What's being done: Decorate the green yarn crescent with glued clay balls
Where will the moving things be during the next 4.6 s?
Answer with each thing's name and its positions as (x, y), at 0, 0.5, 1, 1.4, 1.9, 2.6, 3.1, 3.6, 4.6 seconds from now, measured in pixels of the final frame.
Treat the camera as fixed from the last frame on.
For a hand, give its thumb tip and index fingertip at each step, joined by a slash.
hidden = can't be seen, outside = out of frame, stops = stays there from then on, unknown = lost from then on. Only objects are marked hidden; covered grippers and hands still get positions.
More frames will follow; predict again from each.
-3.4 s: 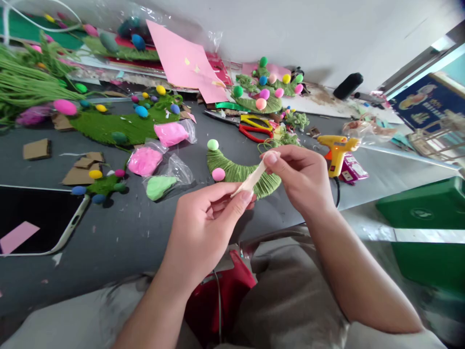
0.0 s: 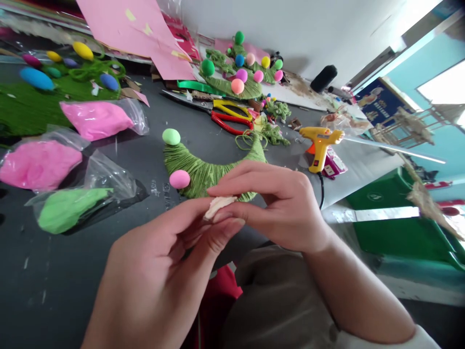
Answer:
beige clay piece: (220, 206) (220, 203) (229, 189) (214, 201) (214, 199) (211, 201) (220, 187) (208, 203) (221, 182)
left hand: (235, 235)/(237, 204) (232, 239)/(223, 194) unknown
right hand: (214, 214)/(207, 202) (218, 212)/(213, 168) (236, 167)/(237, 164) (210, 205)/(205, 198) (204, 209)/(202, 172) (202, 213)/(194, 177) (226, 170)/(221, 168) (210, 204)/(198, 199) (224, 161)/(224, 167)

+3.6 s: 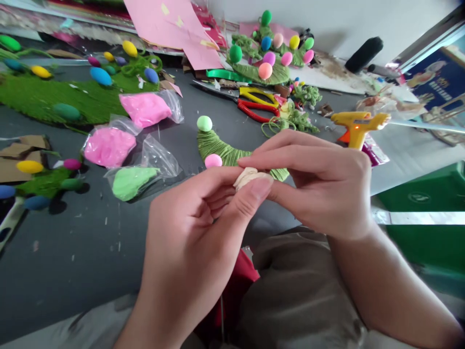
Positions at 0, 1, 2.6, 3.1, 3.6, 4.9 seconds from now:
beige clay piece: (248, 177) (259, 159) (253, 182) (288, 138) (254, 162) hidden
left hand: (272, 182)/(275, 180) (257, 173)/(263, 171) (248, 171)/(269, 179) (204, 143)/(266, 152) (164, 122)/(284, 150) unknown
right hand: (250, 179)/(239, 174) (264, 138)/(260, 147) (255, 240)/(241, 174) (302, 113)/(275, 127) (259, 146)/(238, 146) unknown

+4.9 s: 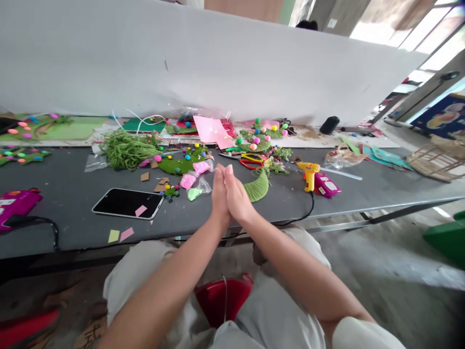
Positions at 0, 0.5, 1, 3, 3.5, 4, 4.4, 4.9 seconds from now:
beige clay piece: hidden hidden hidden hidden hidden hidden (232, 186) (220, 180)
left hand: (218, 163)/(227, 162) (208, 161)/(230, 156) (205, 163)/(222, 156) (200, 167)/(220, 159) (211, 170)/(227, 164) (212, 171)/(227, 161) (236, 183)/(237, 177) (224, 185)/(226, 183)
right hand: (224, 168)/(210, 165) (218, 172)/(211, 156) (210, 172)/(200, 154) (209, 183)/(202, 160) (210, 178)/(202, 154) (205, 194)/(194, 164) (252, 164)/(251, 170) (299, 179)/(310, 184)

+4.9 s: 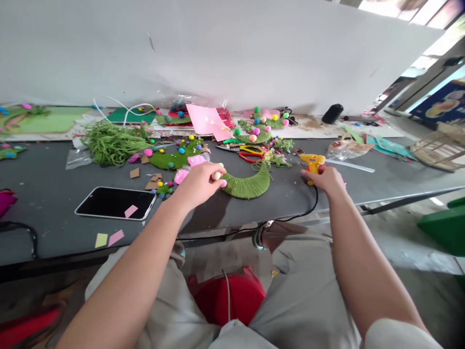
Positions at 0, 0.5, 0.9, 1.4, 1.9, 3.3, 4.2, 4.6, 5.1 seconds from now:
beige clay piece: (217, 175) (183, 169) hidden hidden hidden hidden hidden hidden hidden
plastic bag of light green clay: (186, 191) (186, 191) (192, 186) (198, 180) (200, 181) (231, 190) (231, 180) (235, 183) (234, 184)
left hand: (223, 181)/(225, 179) (196, 178)/(191, 175) (198, 198)/(192, 185) (201, 184)/(203, 176) (203, 183)/(206, 177) (236, 195)/(233, 192) (232, 176)/(226, 192) (235, 181)/(232, 192) (241, 185)/(236, 196)
right hand: (302, 172)/(313, 177) (303, 175)/(311, 182) (266, 182)/(278, 192) (214, 176)/(216, 176) (213, 180)/(214, 174) (236, 195)/(235, 186) (243, 185)/(241, 175) (245, 181)/(247, 180) (238, 195)/(237, 183)

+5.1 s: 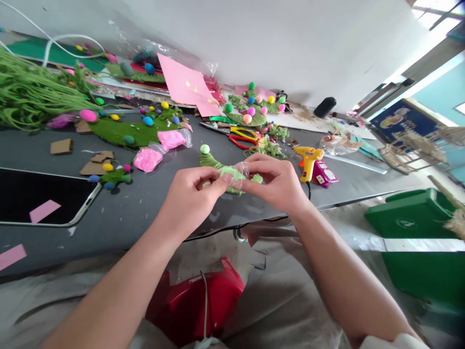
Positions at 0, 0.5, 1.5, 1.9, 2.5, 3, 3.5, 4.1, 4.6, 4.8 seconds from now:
beige clay piece: hidden hidden (220, 173) (229, 173) (228, 163) (223, 161) (231, 168) (230, 173) (238, 163) (234, 167)
plastic bag of light green clay: (232, 174) (232, 173) (170, 170) stops
left hand: (238, 176)/(229, 191) (234, 170)/(221, 193) (230, 184)/(226, 163) (245, 173)/(239, 164) (236, 159)/(235, 160) (235, 161)/(225, 157) (231, 155)/(238, 160) (241, 168)/(234, 165) (239, 170)/(234, 162) (246, 175)/(242, 162)
right hand: (233, 190)/(232, 172) (235, 176)/(236, 178) (236, 167)/(232, 165) (241, 175)/(227, 165) (237, 176)/(225, 156) (235, 181)/(225, 156) (231, 173)/(228, 161) (227, 183)/(224, 167) (248, 157)/(245, 154) (234, 174)/(230, 153)

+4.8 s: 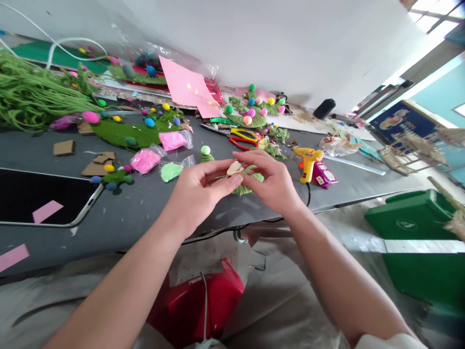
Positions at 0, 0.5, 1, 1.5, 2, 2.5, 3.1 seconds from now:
beige clay piece: (235, 169) (241, 161) (238, 165) (235, 170) (230, 173) (239, 162) (248, 157)
left hand: (247, 176)/(242, 164) (250, 182)/(240, 166) (245, 173)/(238, 173) (233, 169)/(231, 169) (223, 152)/(227, 162) (209, 144)/(229, 158) (212, 147)/(230, 161)
right hand: (234, 175)/(231, 155) (246, 156)/(248, 143) (231, 185)/(224, 170) (244, 161)/(244, 156) (229, 175)/(228, 171) (240, 159)/(238, 161) (250, 150)/(237, 153)

